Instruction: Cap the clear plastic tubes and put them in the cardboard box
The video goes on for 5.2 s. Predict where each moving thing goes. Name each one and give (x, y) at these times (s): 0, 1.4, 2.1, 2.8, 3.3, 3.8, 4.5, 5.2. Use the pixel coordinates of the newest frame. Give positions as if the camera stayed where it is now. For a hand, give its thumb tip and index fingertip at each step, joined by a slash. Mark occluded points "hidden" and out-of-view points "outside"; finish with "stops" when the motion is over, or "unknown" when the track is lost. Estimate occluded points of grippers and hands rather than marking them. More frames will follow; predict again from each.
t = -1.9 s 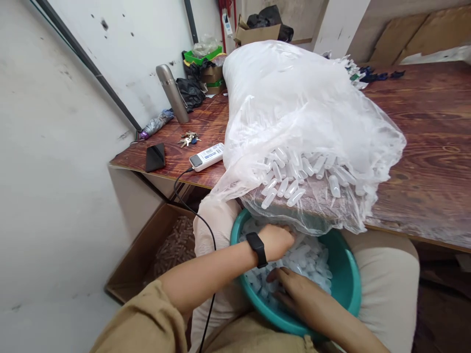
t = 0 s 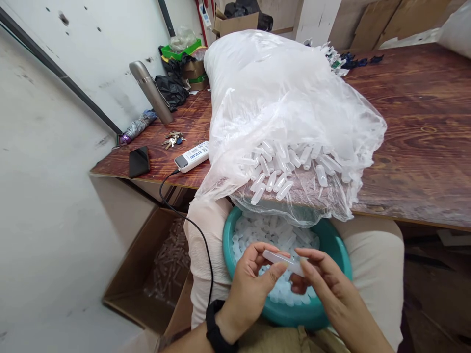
bunch of clear plastic tubes: (282, 261) (286, 250) (279, 222) (251, 242) (260, 252) (263, 258) (268, 263) (280, 281)
left hand: (287, 262)/(276, 254) (286, 239)/(288, 235) (291, 228)/(286, 229) (266, 235)/(262, 233) (270, 254)/(267, 250) (278, 261)/(274, 259) (285, 268)/(280, 263) (289, 291)/(288, 277)
right hand: (302, 260)/(293, 257) (295, 258)/(288, 279) (281, 283)/(272, 268) (292, 282)/(284, 277) (301, 298)/(280, 289) (295, 256)/(287, 241) (299, 262)/(288, 249) (299, 287)/(289, 272)

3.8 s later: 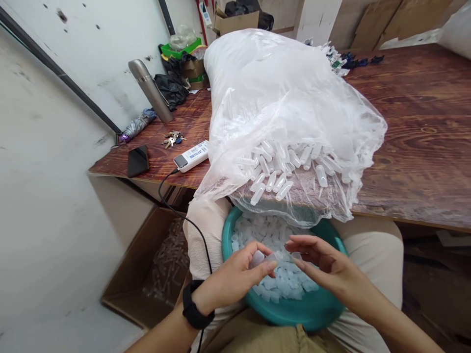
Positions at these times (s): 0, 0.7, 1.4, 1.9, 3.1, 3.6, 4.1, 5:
bunch of clear plastic tubes: (263, 259) (267, 263) (280, 282) (280, 282) (268, 237) (258, 249) (251, 251) (270, 253)
left hand: (277, 262)/(274, 260) (285, 269)/(280, 263) (288, 292)/(287, 278) (288, 294)/(286, 281) (284, 247)/(279, 244) (270, 245)/(268, 241) (260, 240)/(256, 238) (281, 251)/(274, 245)
right hand: (294, 257)/(286, 241) (298, 263)/(287, 250) (299, 288)/(289, 273) (298, 294)/(286, 278) (297, 268)/(284, 258) (283, 273)/(271, 271) (290, 258)/(283, 245) (294, 262)/(286, 259)

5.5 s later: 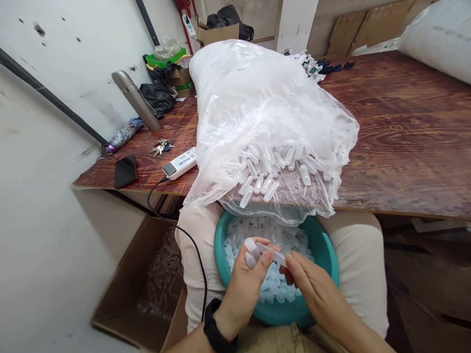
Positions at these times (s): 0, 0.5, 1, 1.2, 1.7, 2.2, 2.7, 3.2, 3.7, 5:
bunch of clear plastic tubes: (260, 253) (259, 242) (275, 263) (275, 263) (270, 258) (271, 268) (271, 276) (265, 290) (178, 276) hidden
small translucent cap: hidden hidden hidden hidden (299, 257) (285, 268) (294, 277) (283, 286) hidden hidden
left hand: (271, 248)/(266, 243) (264, 231)/(265, 229) (280, 277)/(267, 259) (276, 272)/(269, 263) (281, 266)/(273, 259) (277, 273)/(272, 265) (272, 276)/(272, 270) (254, 284)/(266, 280) (186, 268)/(182, 261) (258, 232)/(267, 225)
right hand: (284, 258)/(284, 278) (280, 252)/(278, 278) (297, 295)/(284, 289) (297, 288)/(283, 285) (297, 257)/(293, 253) (297, 277)/(281, 263) (292, 277)/(292, 289) (279, 275)/(284, 305) (266, 273)/(268, 281) (287, 259)/(279, 251)

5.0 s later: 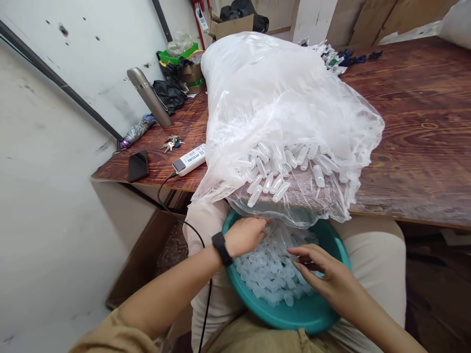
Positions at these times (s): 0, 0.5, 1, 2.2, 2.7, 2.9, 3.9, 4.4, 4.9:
bunch of clear plastic tubes: hidden (269, 252) (271, 253) (275, 246) (275, 223) (273, 240) (264, 251) (268, 254) (274, 257)
left hand: (265, 231)/(274, 225) (270, 241)/(261, 240) (267, 244)/(262, 242) (271, 229)/(277, 232) (271, 233)/(279, 234) (273, 248)/(274, 240) (268, 241)/(266, 241) (272, 246)/(266, 247) (282, 248)/(275, 249)
right hand: (295, 262)/(287, 253) (293, 253)/(287, 240) (286, 267)/(283, 256) (283, 261)/(281, 282) (290, 294)/(270, 284) (292, 280)/(277, 276) (281, 262)/(285, 255) (291, 258)/(283, 272) (292, 247)/(275, 259)

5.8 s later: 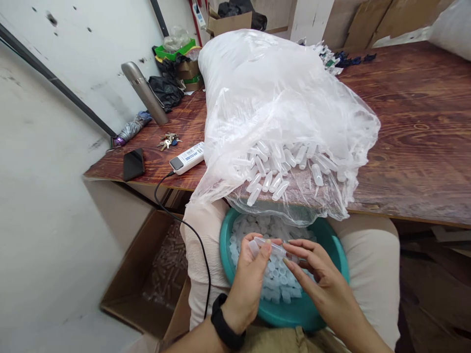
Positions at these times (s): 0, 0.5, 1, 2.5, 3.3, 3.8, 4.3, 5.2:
bunch of clear plastic tubes: (265, 249) (274, 256) (274, 255) (276, 230) (271, 253) (280, 248) (272, 243) (292, 235)
left hand: (268, 240)/(260, 238) (282, 249)/(270, 248) (280, 247)/(270, 246) (289, 238)/(283, 235) (283, 249)/(271, 244) unknown
right hand: (288, 260)/(281, 249) (296, 253)/(289, 247) (298, 257)/(293, 236) (280, 269)/(269, 263) (294, 260)/(289, 246) (291, 251)/(287, 248) (295, 256)/(284, 237) (288, 283)/(270, 278)

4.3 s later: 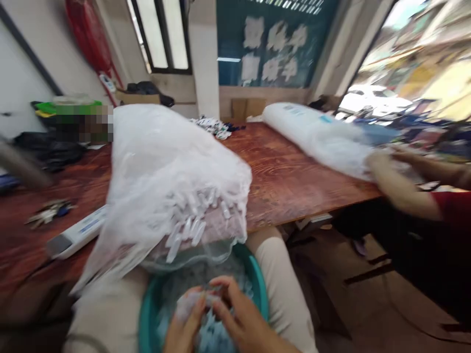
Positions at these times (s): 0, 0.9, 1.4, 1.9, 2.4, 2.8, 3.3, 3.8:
bunch of clear plastic tubes: (193, 303) (220, 279) (190, 304) (192, 310) (195, 314) (196, 314) (206, 269) (195, 289)
right hand: (211, 306)/(208, 287) (224, 342)/(208, 350) (220, 305)/(221, 292) (219, 304)/(222, 293) (217, 303)/(220, 332) (217, 303)/(220, 340) (220, 351)/(206, 351) (226, 300)/(218, 296)

